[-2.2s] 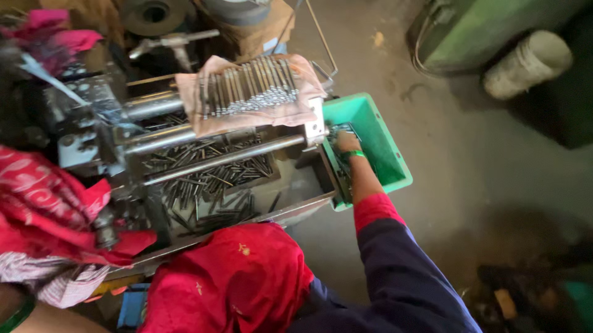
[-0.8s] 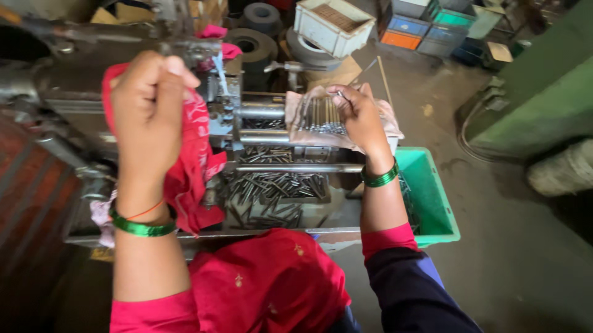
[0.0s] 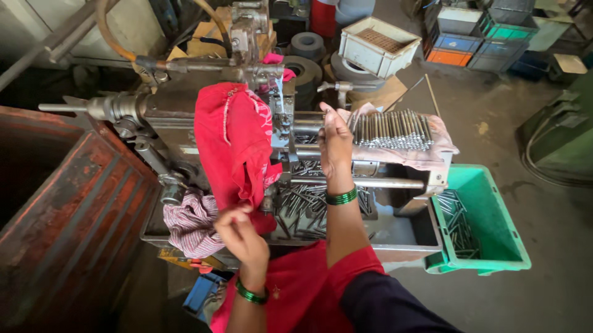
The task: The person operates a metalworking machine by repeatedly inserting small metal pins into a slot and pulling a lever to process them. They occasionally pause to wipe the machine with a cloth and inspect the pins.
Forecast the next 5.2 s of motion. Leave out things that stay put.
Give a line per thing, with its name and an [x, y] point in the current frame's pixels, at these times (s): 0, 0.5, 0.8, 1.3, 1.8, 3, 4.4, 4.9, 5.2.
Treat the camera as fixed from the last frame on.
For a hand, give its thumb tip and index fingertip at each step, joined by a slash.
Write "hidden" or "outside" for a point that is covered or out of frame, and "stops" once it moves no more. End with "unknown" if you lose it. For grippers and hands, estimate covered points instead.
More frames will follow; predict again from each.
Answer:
steel pin: [324, 118] [324, 126] [312, 121] hidden hidden hidden [304, 107] [292, 112] [290, 114]
left hand: [239, 212]/[237, 210] [281, 205]/[284, 203] [285, 210]/[288, 207] [285, 212]/[288, 208] [285, 215]/[289, 212] [285, 216]/[289, 214] [284, 218]/[288, 217] stops
right hand: [329, 111]/[321, 103] [318, 123]/[322, 119] [310, 116]/[310, 111] [286, 104]/[293, 112] [286, 113]/[283, 114] [291, 109]/[294, 124] [321, 100]/[318, 98] [307, 107]/[300, 106] [300, 109]/[295, 106]

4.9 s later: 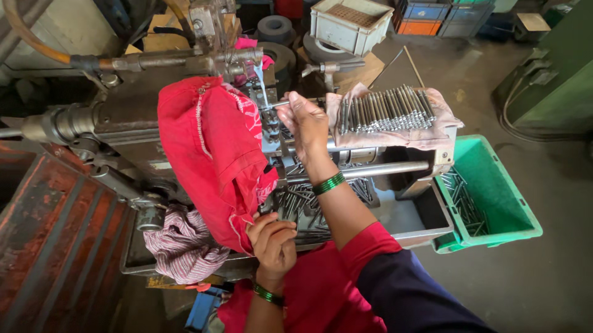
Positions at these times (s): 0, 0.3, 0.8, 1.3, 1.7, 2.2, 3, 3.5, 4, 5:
steel pin: hidden hidden hidden hidden hidden hidden [377, 147] [408, 154] [415, 155] [420, 155]
left hand: [286, 231]/[292, 234] [286, 231]/[292, 232] [286, 230]/[294, 231] [286, 229]/[294, 230] [285, 229]/[294, 230] [312, 233]/[310, 238] [337, 220]/[343, 216] [353, 225]/[359, 222] stops
right hand: [295, 95]/[286, 96] [287, 100]/[279, 96] [297, 102]/[286, 90] [286, 103]/[281, 94] [338, 129]/[345, 98] [343, 132]/[348, 97] [379, 141]/[368, 126] [407, 149]/[401, 133] [415, 150]/[409, 135] [418, 153]/[410, 136]

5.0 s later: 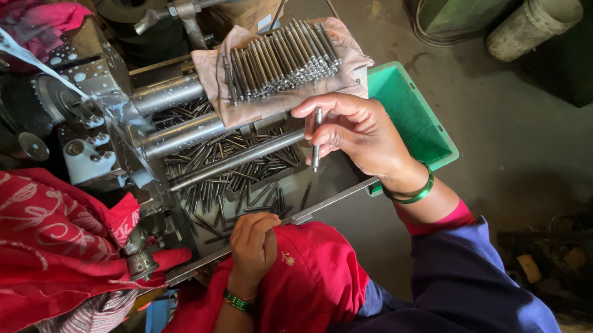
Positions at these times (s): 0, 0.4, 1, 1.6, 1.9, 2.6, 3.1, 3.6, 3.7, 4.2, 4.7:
steel pin: [317, 140] [324, 139] [328, 140] [316, 150] [300, 162] hidden hidden hidden hidden hidden [505, 240]
steel pin: hidden hidden hidden hidden hidden hidden hidden [299, 186] [320, 197] [417, 217] [455, 234]
left hand: [269, 223]/[275, 220] [269, 222]/[274, 219] [269, 221]/[275, 218] [267, 222]/[272, 220] [268, 223]/[273, 220] [270, 227]/[270, 232] [267, 232]/[270, 235] [291, 213]/[289, 195] [317, 216]/[315, 194] [412, 236]/[405, 205] [462, 253]/[449, 219]
right hand: [313, 137]/[299, 113] [327, 127]/[304, 109] [333, 127]/[306, 108] [314, 148]/[297, 136] [311, 170]/[297, 159] [288, 165]/[280, 162] [250, 144]/[256, 142] [307, 189]/[301, 194] [329, 202]/[318, 203] [434, 228]/[418, 223] [510, 230]/[494, 203]

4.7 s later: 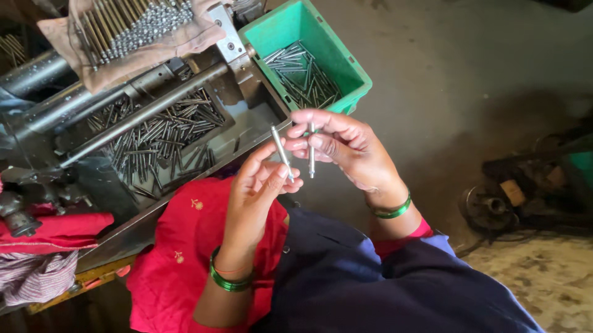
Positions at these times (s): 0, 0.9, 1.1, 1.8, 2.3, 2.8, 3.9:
steel pin: [311, 150] [316, 168] [316, 170] [321, 164] [272, 147] hidden hidden
steel pin: [282, 154] [303, 167] [303, 169] [311, 167] [258, 154] hidden hidden
left hand: [282, 170]/[281, 142] [303, 190]/[297, 162] [303, 191]/[297, 164] [296, 192]/[303, 179] [242, 183]/[234, 164] [182, 191]/[185, 181] [179, 206]/[184, 197]
right hand: [313, 139]/[297, 116] [318, 163]/[309, 138] [316, 165]/[307, 141] [320, 155]/[315, 137] [271, 140]/[270, 127] [118, 34]/[120, 32] outside

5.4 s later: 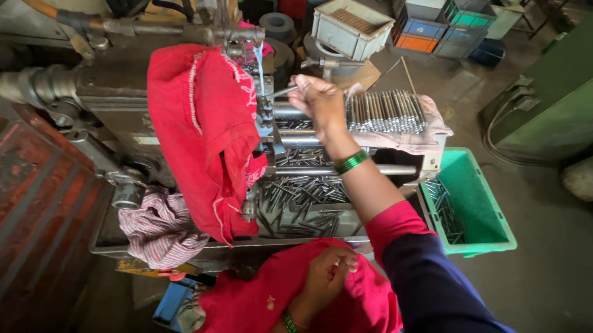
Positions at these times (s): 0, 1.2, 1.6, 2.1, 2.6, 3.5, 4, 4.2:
pink striped rag: [162, 229] [162, 229] [162, 229] [162, 229] [162, 229] [154, 218] [159, 221] [168, 235]
steel pin: hidden hidden hidden [348, 109] [313, 193] hidden hidden hidden
left hand: [346, 261]/[353, 257] [346, 261]/[353, 256] [347, 260]/[352, 258] [346, 260]/[351, 257] [346, 260]/[350, 259] [196, 230]/[154, 217] [196, 225]/[176, 221] [194, 246]/[176, 244]
right hand: [301, 77]/[294, 78] [343, 104]/[348, 89] [341, 118]/[351, 91] [344, 106]/[352, 88] [329, 207]/[331, 203] [403, 225]/[405, 209] [465, 255]/[469, 240] [484, 270]/[490, 255]

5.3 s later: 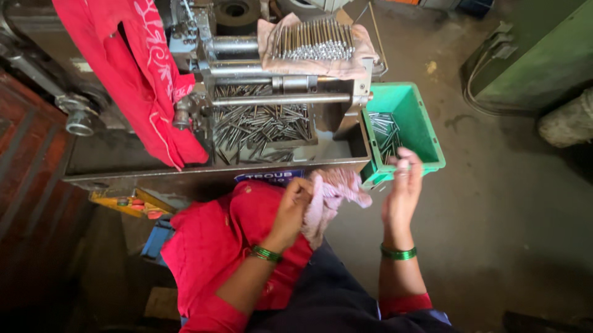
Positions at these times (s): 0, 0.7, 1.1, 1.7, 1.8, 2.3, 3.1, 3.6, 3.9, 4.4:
pink striped rag: [329, 196] [320, 196] [330, 203] [315, 192] [314, 199] [308, 193] [300, 200] [292, 201] [286, 195] [253, 172]
left hand: [311, 190]/[311, 193] [304, 182]/[306, 179] [319, 191]/[322, 179] [303, 169]/[318, 162] [302, 183]/[319, 170] [301, 182]/[324, 176] [291, 179]/[301, 171] [282, 185]/[290, 178] [277, 173]/[291, 177] [227, 170]/[258, 153]
right hand: [404, 163]/[402, 151] [345, 167]/[341, 159] [341, 171]/[343, 162] [363, 152]/[352, 133] [362, 142]/[345, 121] [375, 112]/[370, 103] [294, 127]/[299, 118] [268, 134]/[258, 131] [275, 134]/[268, 128] [300, 142]/[274, 128]

